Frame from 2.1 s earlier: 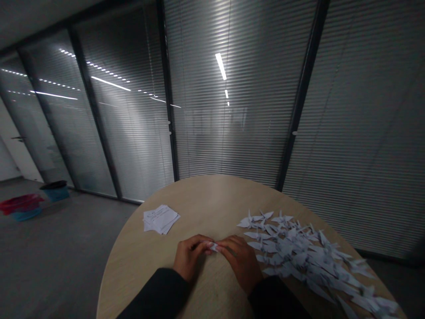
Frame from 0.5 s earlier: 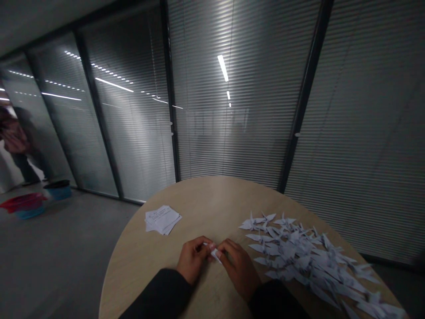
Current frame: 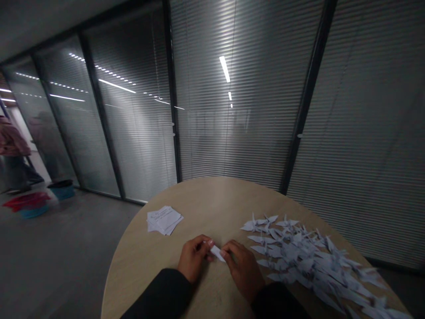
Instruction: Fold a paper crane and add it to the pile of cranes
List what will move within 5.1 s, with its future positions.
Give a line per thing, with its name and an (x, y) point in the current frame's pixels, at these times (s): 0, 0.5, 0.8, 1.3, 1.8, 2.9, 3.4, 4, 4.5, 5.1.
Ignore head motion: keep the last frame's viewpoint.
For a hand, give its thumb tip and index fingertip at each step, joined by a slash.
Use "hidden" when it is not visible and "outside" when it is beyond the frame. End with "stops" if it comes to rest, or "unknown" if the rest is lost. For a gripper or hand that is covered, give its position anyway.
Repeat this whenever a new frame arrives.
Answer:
left hand: (214, 240)/(213, 248) (222, 251)/(215, 236) (221, 252)/(214, 237) (219, 252)/(213, 237) (220, 253)/(215, 238) (217, 251)/(214, 237) (218, 256)/(216, 237) (217, 251)/(213, 235) (220, 253)/(214, 232) (218, 248)/(218, 242)
right hand: (223, 249)/(222, 258) (224, 247)/(223, 253) (224, 248)/(220, 245) (222, 249)/(218, 249) (222, 250)/(221, 253) (222, 250)/(221, 252) (225, 251)/(223, 254) (219, 253)/(219, 255) (221, 250)/(222, 254) (225, 247)/(220, 251)

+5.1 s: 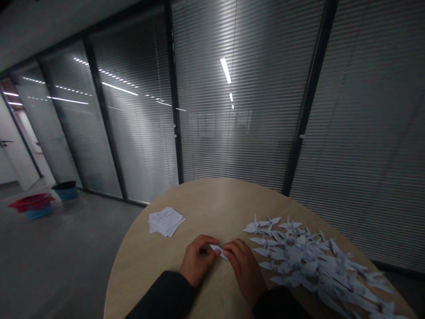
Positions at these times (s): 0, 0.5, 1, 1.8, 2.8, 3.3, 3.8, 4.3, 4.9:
right hand: (227, 250)/(221, 253) (222, 253)/(220, 254) (223, 253)/(222, 259) (223, 247)/(222, 250) (220, 250)/(220, 252) (222, 248)/(220, 250) (221, 248)/(222, 251) (218, 253)/(221, 254) (218, 258)/(218, 260)

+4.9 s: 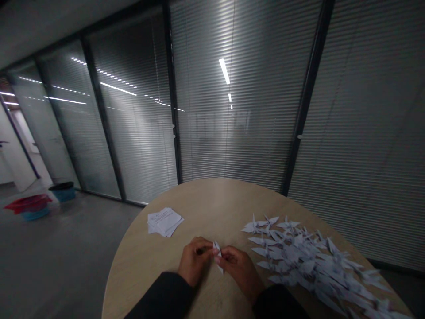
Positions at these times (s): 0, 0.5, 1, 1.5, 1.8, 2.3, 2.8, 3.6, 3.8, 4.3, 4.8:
white folded origami paper: (218, 255) (217, 260) (219, 268) (219, 266) (220, 264) (218, 258) (214, 256) (214, 249) (211, 250) (212, 257) (213, 263)
left hand: (218, 249)/(217, 251) (223, 255)/(220, 251) (223, 255)/(220, 253) (220, 249)/(219, 249) (218, 247)/(219, 250) (217, 243)/(218, 250) (213, 241)/(214, 249) (217, 244)/(217, 249) (213, 239)/(213, 249) (216, 245)/(214, 249) (220, 253)/(216, 258)
right hand: (216, 258)/(216, 260) (215, 262)/(218, 270) (215, 264)/(217, 273) (215, 258)/(217, 267) (215, 257)/(218, 269) (215, 259)/(217, 268) (215, 265)/(218, 274) (216, 256)/(213, 263) (219, 254)/(215, 257) (219, 265)/(211, 260) (217, 273)/(213, 267)

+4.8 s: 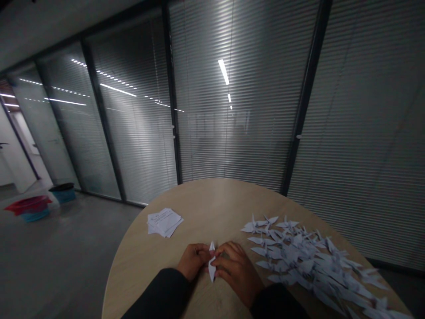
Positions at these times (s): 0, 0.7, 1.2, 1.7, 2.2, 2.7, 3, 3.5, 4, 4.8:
white folded origami paper: (212, 263) (215, 264) (217, 265) (219, 264) (219, 263) (217, 257) (217, 258) (218, 258) (221, 256) (217, 254)
left hand: (218, 252)/(214, 258) (217, 257)/(215, 258) (221, 261)/(218, 262) (220, 257)/(220, 262) (223, 261)/(220, 259) (219, 249)/(217, 253) (217, 248)/(215, 254) (219, 251)/(217, 252) (223, 256)/(220, 254) (218, 250)/(214, 249)
right hand: (215, 273)/(212, 267) (216, 260)/(214, 263) (222, 253)/(218, 257) (222, 251)/(220, 255) (221, 249)/(221, 255) (220, 255)/(220, 254) (221, 252)/(220, 253) (222, 251)/(218, 254) (221, 251)/(223, 254) (216, 252)/(217, 253)

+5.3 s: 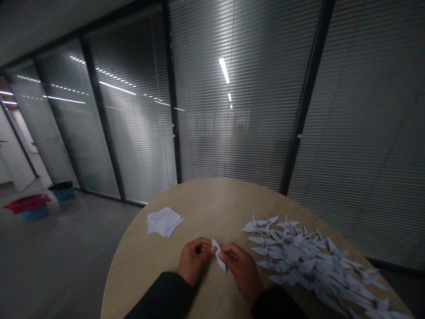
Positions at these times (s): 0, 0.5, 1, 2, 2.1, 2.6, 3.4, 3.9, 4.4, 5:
left hand: (219, 248)/(215, 248) (218, 247)/(213, 249) (217, 246)/(215, 250) (219, 247)/(215, 253) (218, 246)/(215, 252) (216, 240)/(212, 248) (214, 242)/(213, 245) (219, 248)/(221, 242) stops
right hand: (219, 252)/(218, 255) (219, 253)/(218, 257) (214, 258)/(214, 260) (217, 260)/(218, 270) (215, 258)/(216, 268) (214, 258)/(213, 261) (214, 257)/(212, 260) (219, 250)/(215, 251) (219, 250)/(221, 259) (220, 252)/(223, 261)

